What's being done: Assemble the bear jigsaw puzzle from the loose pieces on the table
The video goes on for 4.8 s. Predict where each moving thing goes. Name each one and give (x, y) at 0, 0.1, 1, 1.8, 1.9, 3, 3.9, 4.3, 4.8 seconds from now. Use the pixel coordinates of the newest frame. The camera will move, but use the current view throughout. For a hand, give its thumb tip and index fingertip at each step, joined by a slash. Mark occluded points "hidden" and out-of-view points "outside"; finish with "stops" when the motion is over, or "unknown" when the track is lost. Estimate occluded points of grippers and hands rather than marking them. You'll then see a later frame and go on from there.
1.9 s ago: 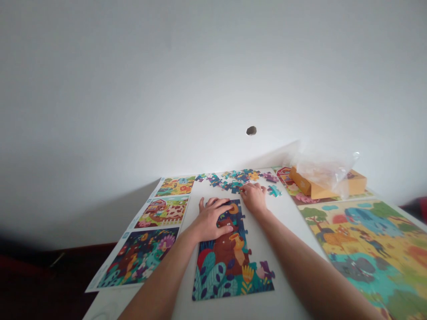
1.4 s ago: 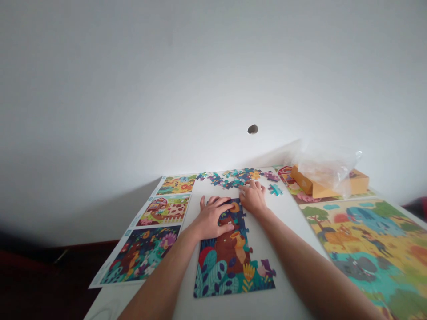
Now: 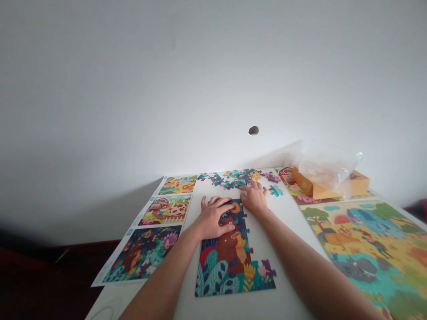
dark navy puzzle piece: hidden hidden hidden hidden hidden (225, 191) (223, 189) (223, 189) (235, 179)
left hand: (234, 228)/(236, 208) (234, 229)/(236, 208) (234, 228)/(236, 207) (237, 227)/(236, 208) (238, 227)/(235, 209) (221, 199)/(220, 187) (219, 197)/(217, 185) (219, 198)/(218, 184) (226, 205)/(222, 184)
right hand: (243, 193)/(240, 188) (243, 193)/(240, 188) (243, 193)/(240, 188) (243, 186)/(249, 178) (243, 184)/(249, 177) (230, 199)/(226, 186) (231, 198)/(227, 182) (231, 198)/(227, 183) (238, 188)/(240, 176)

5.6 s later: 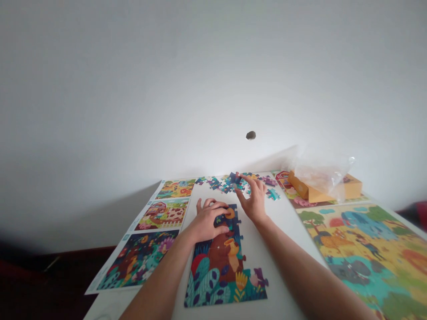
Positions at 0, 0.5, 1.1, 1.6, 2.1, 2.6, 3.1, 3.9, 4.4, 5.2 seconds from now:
dark navy puzzle piece: (234, 178) (236, 177) (234, 178) (245, 190) (247, 191) hidden hidden hidden hidden hidden
left hand: (226, 229)/(231, 214) (225, 230)/(230, 215) (227, 220)/(215, 185) (228, 234)/(233, 218) stops
right hand: (238, 189)/(241, 177) (240, 189)/(244, 178) (238, 189)/(242, 180) (242, 191)/(242, 192) (245, 192)/(245, 191) (235, 200)/(233, 198) (246, 187)/(248, 185) (250, 187)/(250, 186) (251, 184)/(255, 180) (255, 186)/(253, 185)

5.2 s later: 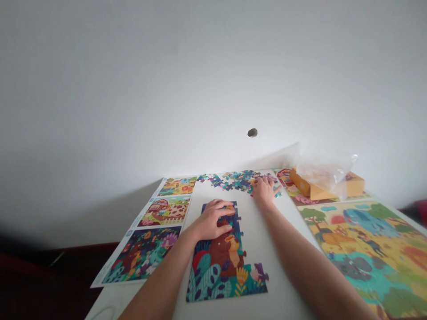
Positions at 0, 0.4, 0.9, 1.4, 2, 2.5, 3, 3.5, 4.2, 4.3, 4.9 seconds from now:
purple flower puzzle piece: hidden (257, 181) (226, 194) (228, 195) (227, 194) (225, 195) (226, 194) (225, 194) (261, 184) stops
left hand: (230, 227)/(237, 215) (230, 227)/(237, 214) (221, 200)/(224, 194) (223, 202)/(224, 192) (225, 204)/(223, 190) (223, 202)/(222, 190) (222, 201)/(218, 189) (222, 202)/(221, 196) (225, 209)/(229, 208) (226, 210)/(230, 209) (227, 211)/(231, 211)
right hand: (256, 184)/(255, 182) (255, 182)/(257, 176) (231, 199)/(224, 199) (232, 197)/(231, 188) (231, 197)/(233, 209) (229, 201)/(234, 207) (229, 201)/(234, 206) (229, 201)/(235, 207) (256, 185)/(254, 190) (258, 185)/(256, 190) (256, 187)/(255, 193)

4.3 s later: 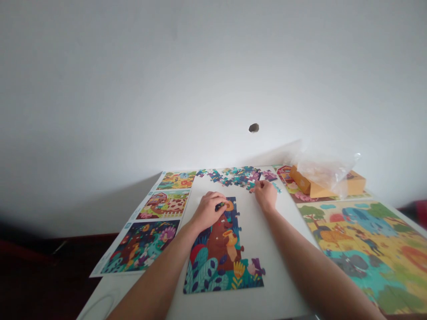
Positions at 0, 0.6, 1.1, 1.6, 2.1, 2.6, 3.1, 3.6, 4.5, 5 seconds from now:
blue patterned puzzle piece: hidden hidden hidden hidden hidden (247, 187) (246, 185) (227, 188) stops
left hand: (225, 205)/(229, 205) (226, 206)/(230, 206) (225, 206)/(229, 206) (229, 211)/(231, 205) (229, 212)/(233, 205) (229, 212)/(232, 205) (229, 212)/(232, 204) (222, 197)/(222, 185) (221, 197)/(221, 182) (221, 197)/(221, 182)
right hand: (258, 182)/(255, 186) (255, 183)/(254, 190) (258, 182)/(256, 185) (256, 189)/(254, 186) (242, 191)/(242, 184) (245, 190)/(244, 190) (242, 188)/(245, 185) (229, 197)/(230, 188) (235, 192)/(231, 189) (233, 191)/(229, 191)

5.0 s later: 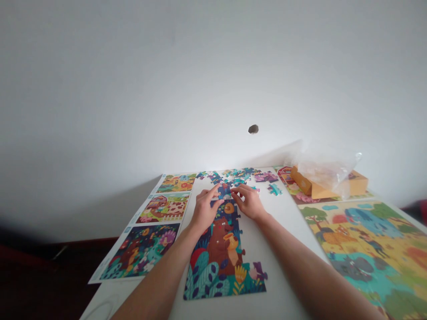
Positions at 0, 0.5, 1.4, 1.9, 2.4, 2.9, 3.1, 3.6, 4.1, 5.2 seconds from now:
blue patterned puzzle piece: (225, 189) (225, 190) (225, 190) (225, 190) (224, 190) (226, 190) (226, 191) (225, 193) (249, 184) hidden
left hand: (221, 199)/(221, 184) (221, 199)/(221, 184) (221, 199)/(221, 184) (223, 200)/(221, 184) (220, 199)/(221, 182) (222, 200)/(221, 183) (222, 200)/(222, 184) (220, 198)/(222, 185) (225, 203)/(225, 187) (230, 231)/(238, 212)
right hand: (233, 193)/(230, 193) (234, 193)/(230, 193) (234, 193)/(230, 193) (234, 193)/(231, 194) (233, 196)/(230, 196) (234, 194)/(232, 197) (234, 195)/(232, 197) (232, 197)/(231, 200) (249, 182)/(246, 186) (246, 193)/(244, 183)

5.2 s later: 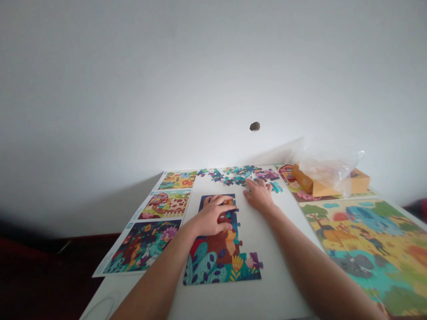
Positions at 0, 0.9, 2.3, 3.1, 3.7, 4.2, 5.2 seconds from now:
light teal puzzle piece: hidden hidden (250, 184) (250, 184) (252, 182) (225, 185) (229, 188)
left hand: (230, 228)/(239, 209) (230, 227)/(239, 209) (234, 237)/(242, 216) (234, 237)/(242, 216) (235, 235)/(242, 210) (227, 194)/(226, 184) (226, 195)/(225, 187)
right hand: (247, 190)/(244, 180) (243, 190)/(244, 179) (251, 187)/(250, 180) (250, 186)/(252, 178) (261, 176)/(258, 179) (231, 194)/(224, 192) (236, 190)/(232, 183)

